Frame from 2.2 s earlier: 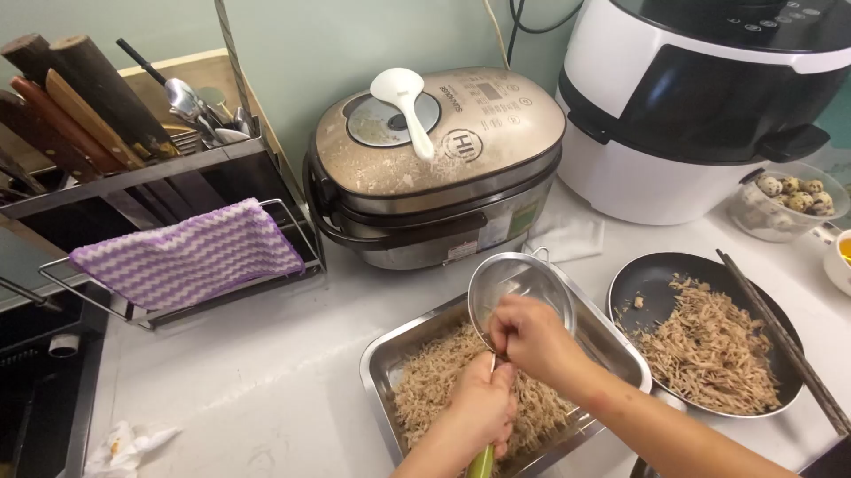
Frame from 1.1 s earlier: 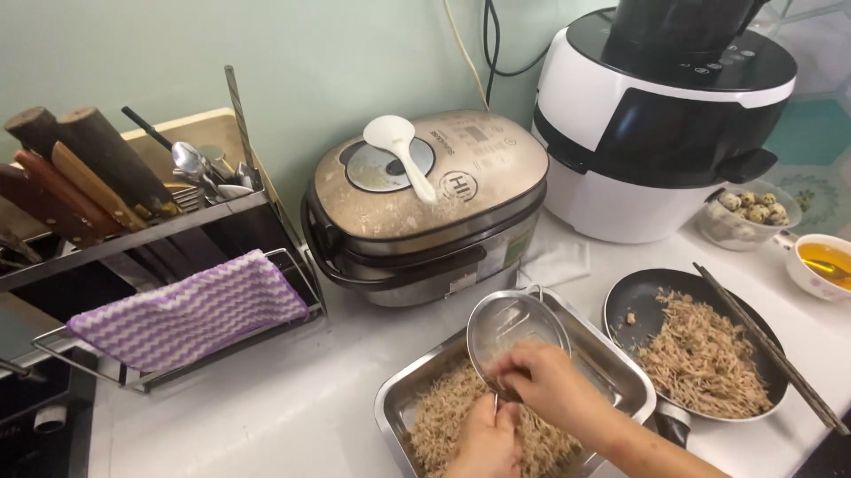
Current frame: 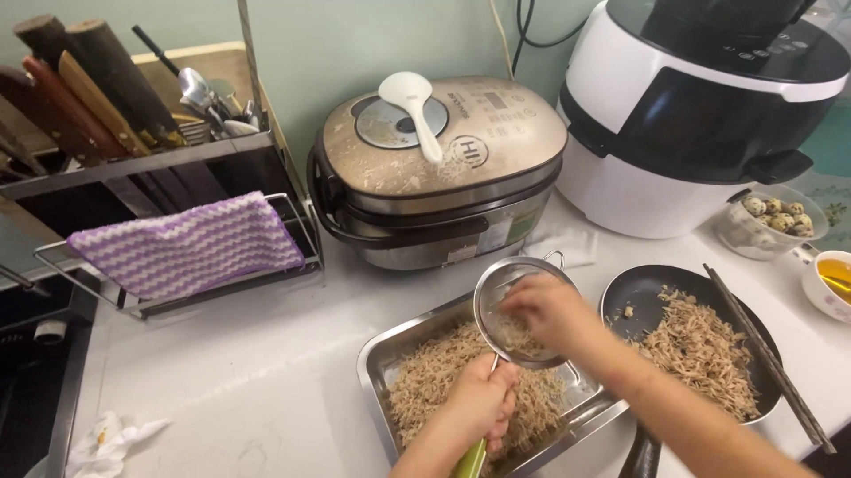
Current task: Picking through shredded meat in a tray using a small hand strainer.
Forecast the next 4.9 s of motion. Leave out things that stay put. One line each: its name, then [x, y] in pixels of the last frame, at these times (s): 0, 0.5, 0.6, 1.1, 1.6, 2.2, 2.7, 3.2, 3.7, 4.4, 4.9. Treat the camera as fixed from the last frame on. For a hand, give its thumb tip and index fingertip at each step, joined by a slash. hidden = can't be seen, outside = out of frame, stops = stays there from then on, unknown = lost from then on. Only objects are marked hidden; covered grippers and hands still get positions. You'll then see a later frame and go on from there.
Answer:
small mesh strainer with green handle: [524, 315] [527, 308] [514, 305] [510, 305] [520, 306] [514, 307] [518, 297] [519, 307] [514, 312] [532, 321] [521, 319]
clump of shredded meat: [516, 332] [509, 310] [501, 308] [500, 318] [499, 321] [501, 336] [502, 307] [509, 303] [498, 325] [517, 328] [508, 323]
left hand: [511, 368]/[513, 380] [520, 359]/[521, 373] [506, 353]/[511, 363] [501, 353]/[504, 365] [508, 360]/[515, 369] [501, 359]/[505, 372] [505, 351]/[507, 366] [505, 367]/[517, 372] [503, 367]/[513, 374] [525, 372]/[528, 389] [510, 375]/[513, 385]
right hand: [517, 312]/[502, 307] [518, 292]/[513, 290] [509, 318]/[520, 313] [522, 338]/[521, 334] [514, 340]/[517, 341] [516, 343]/[507, 336] [511, 334]/[503, 322] [515, 339]/[510, 338] [514, 349]/[513, 347] [525, 305]/[524, 306] [517, 308]/[508, 304]

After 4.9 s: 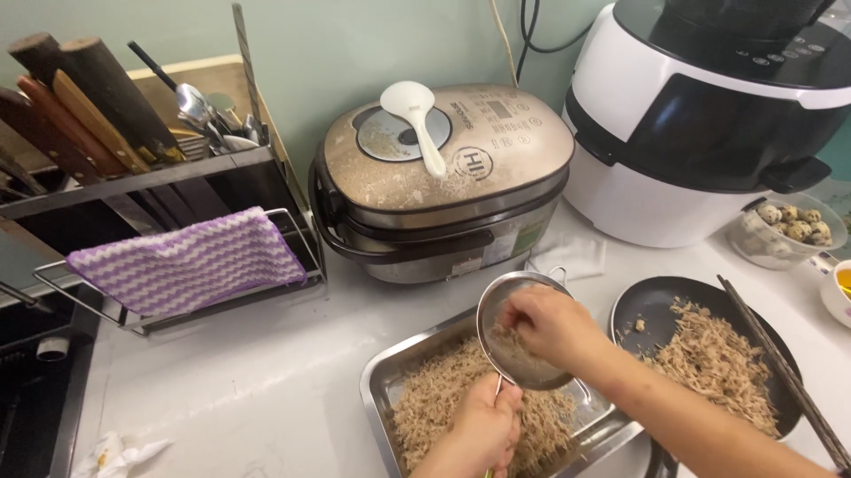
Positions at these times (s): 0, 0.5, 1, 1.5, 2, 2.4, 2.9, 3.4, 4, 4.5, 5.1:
small mesh strainer with green handle: [527, 333] [514, 326] [525, 323] [521, 325] [526, 323] [515, 320] [512, 336] [525, 326] [524, 331] [512, 323] [512, 322]
clump of shredded meat: [513, 337] [493, 343] [497, 338] [506, 323] [506, 339] [499, 333] [504, 344] [500, 349] [501, 351] [507, 347] [505, 328]
left hand: [516, 391]/[520, 402] [504, 380]/[508, 393] [516, 381]/[519, 390] [511, 386]/[517, 392] [519, 383]/[522, 387] [501, 375]/[506, 386] [498, 390]/[504, 396] [511, 387]/[516, 392] [514, 392]/[520, 399] [497, 381]/[503, 390] [501, 381]/[510, 387]
right hand: [522, 322]/[513, 318] [508, 366]/[501, 357] [515, 353]/[501, 349] [518, 356]/[505, 352] [528, 359]/[520, 359] [532, 354]/[529, 359] [539, 365]/[527, 367] [507, 362]/[507, 357] [515, 355]/[506, 351] [535, 360]/[510, 337] [525, 344]/[511, 310]

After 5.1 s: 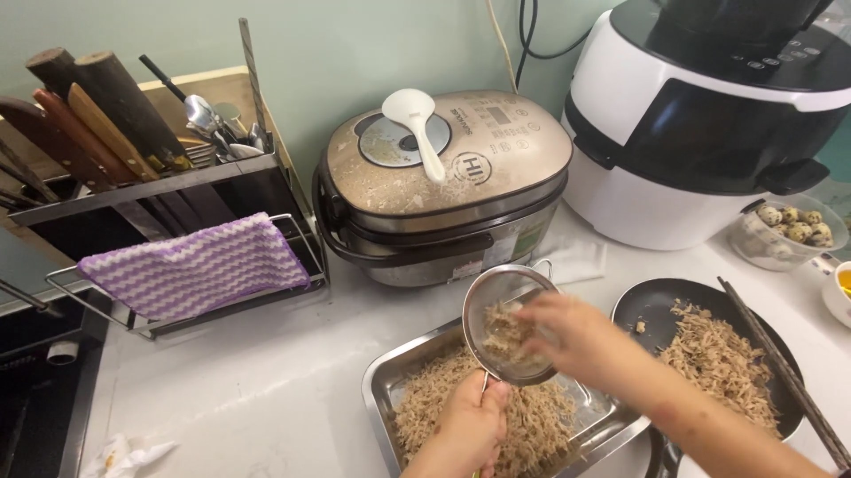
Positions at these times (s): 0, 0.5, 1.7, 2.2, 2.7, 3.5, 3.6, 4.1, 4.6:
small mesh strainer with green handle: [512, 327] [524, 339] [513, 326] [515, 332] [518, 331] [533, 344] [532, 340] [518, 335] [517, 329]
clump of shredded meat: [505, 332] [514, 347] [490, 341] [495, 346] [515, 340] [528, 352] [514, 334] [508, 345] [501, 349]
left hand: [502, 385]/[511, 391] [518, 397]/[525, 400] [503, 387]/[512, 391] [507, 392]/[513, 395] [506, 390]/[515, 392] [521, 408]/[526, 410] [521, 403]/[523, 408] [508, 391]/[509, 400] [508, 390]/[514, 394]
right hand: [524, 348]/[511, 314] [526, 345]/[524, 339] [500, 366]/[493, 354] [507, 363]/[505, 365] [538, 308]/[520, 292] [536, 343]/[515, 322] [523, 371]/[514, 362] [528, 365]/[521, 364] [524, 359]/[517, 363]

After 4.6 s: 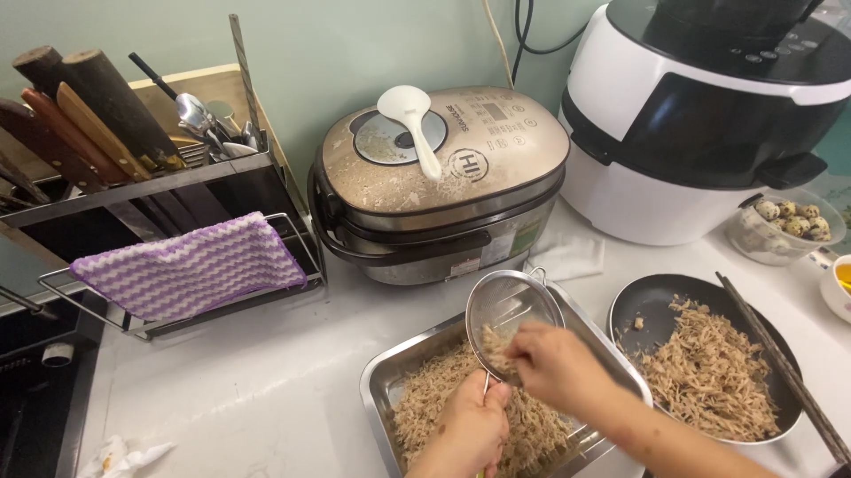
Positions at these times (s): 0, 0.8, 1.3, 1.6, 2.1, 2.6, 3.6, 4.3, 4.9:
small mesh strainer with green handle: [513, 328] [521, 330] [510, 326] [517, 333] [518, 333] [508, 340] [514, 320] [566, 334] [593, 354]
clump of shredded meat: [497, 348] [509, 326] [503, 334] [513, 339] [511, 329] [500, 341] hidden hidden hidden
clump of shredded meat: hidden hidden hidden hidden hidden hidden hidden [635, 367] [645, 322]
left hand: [505, 389]/[511, 393] [512, 388]/[517, 397] [499, 385]/[508, 389] [503, 392]/[506, 385] [507, 393]/[510, 398] [488, 399]/[483, 406] [455, 376]/[444, 371] [543, 388]/[545, 395] [573, 399]/[579, 414]
right hand: [521, 357]/[513, 361] [526, 350]/[520, 349] [530, 350]/[527, 346] [525, 317]/[513, 311] [524, 318]/[515, 307] [522, 331]/[512, 329] [532, 382]/[503, 360] [644, 383]/[631, 347] [659, 323]/[652, 316]

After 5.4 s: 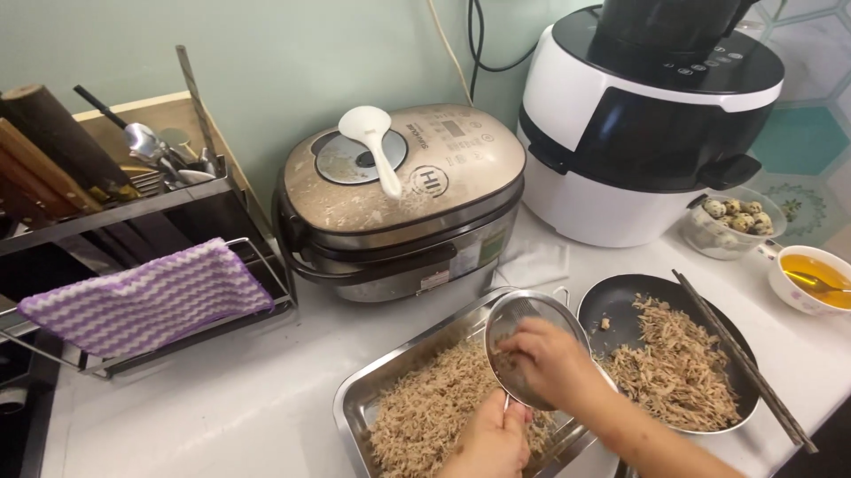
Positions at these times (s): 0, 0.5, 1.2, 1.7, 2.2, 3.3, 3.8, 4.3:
small mesh strainer with green handle: [535, 351] [506, 338] [503, 331] [497, 342] [494, 329] [491, 333] [498, 336] [499, 341]
clump of shredded meat: [508, 358] [505, 354] [499, 348] [489, 355] hidden [478, 341] [485, 351] [474, 351]
left hand: [523, 407]/[526, 416] [497, 397]/[506, 399] [491, 385]/[498, 399] [486, 396]/[492, 411] [486, 390]/[493, 400] [481, 390]/[487, 400] [490, 393]/[492, 402] [483, 397]/[489, 404]
right hand: [511, 359]/[501, 346] [483, 365]/[478, 359] [489, 315]/[481, 311] [486, 326]/[479, 325] [476, 358]/[466, 356] [483, 372]/[475, 362] [498, 367]/[494, 361] [497, 358]/[489, 357]

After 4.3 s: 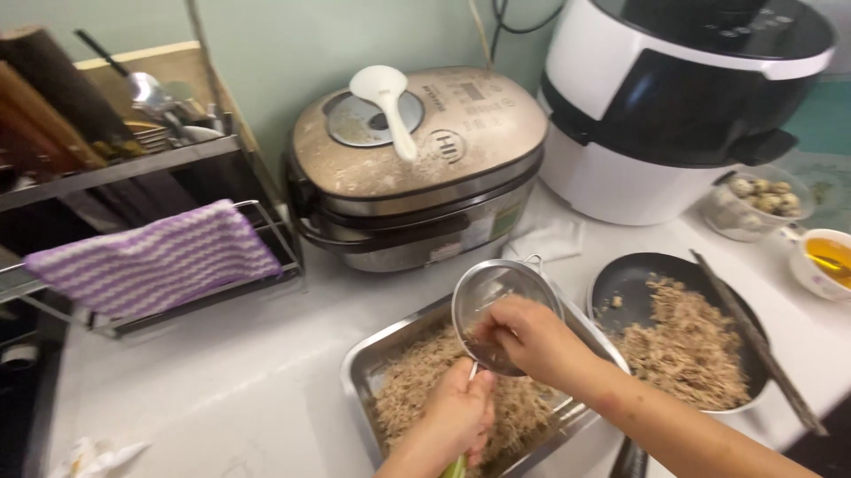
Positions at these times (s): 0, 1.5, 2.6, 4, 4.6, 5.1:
clump of shredded meat: [481, 328] [482, 338] [500, 334] hidden [490, 338] [494, 333]
left hand: [489, 374]/[494, 381] [498, 375]/[498, 381] [491, 373]/[497, 383] [504, 381]/[507, 393] [500, 384]/[508, 386] [506, 383]/[511, 396]
right hand: [505, 336]/[497, 334] [491, 337]/[481, 328] [505, 319]/[507, 320] [492, 338]/[492, 335] [493, 318]/[484, 317] [498, 315]/[488, 322]

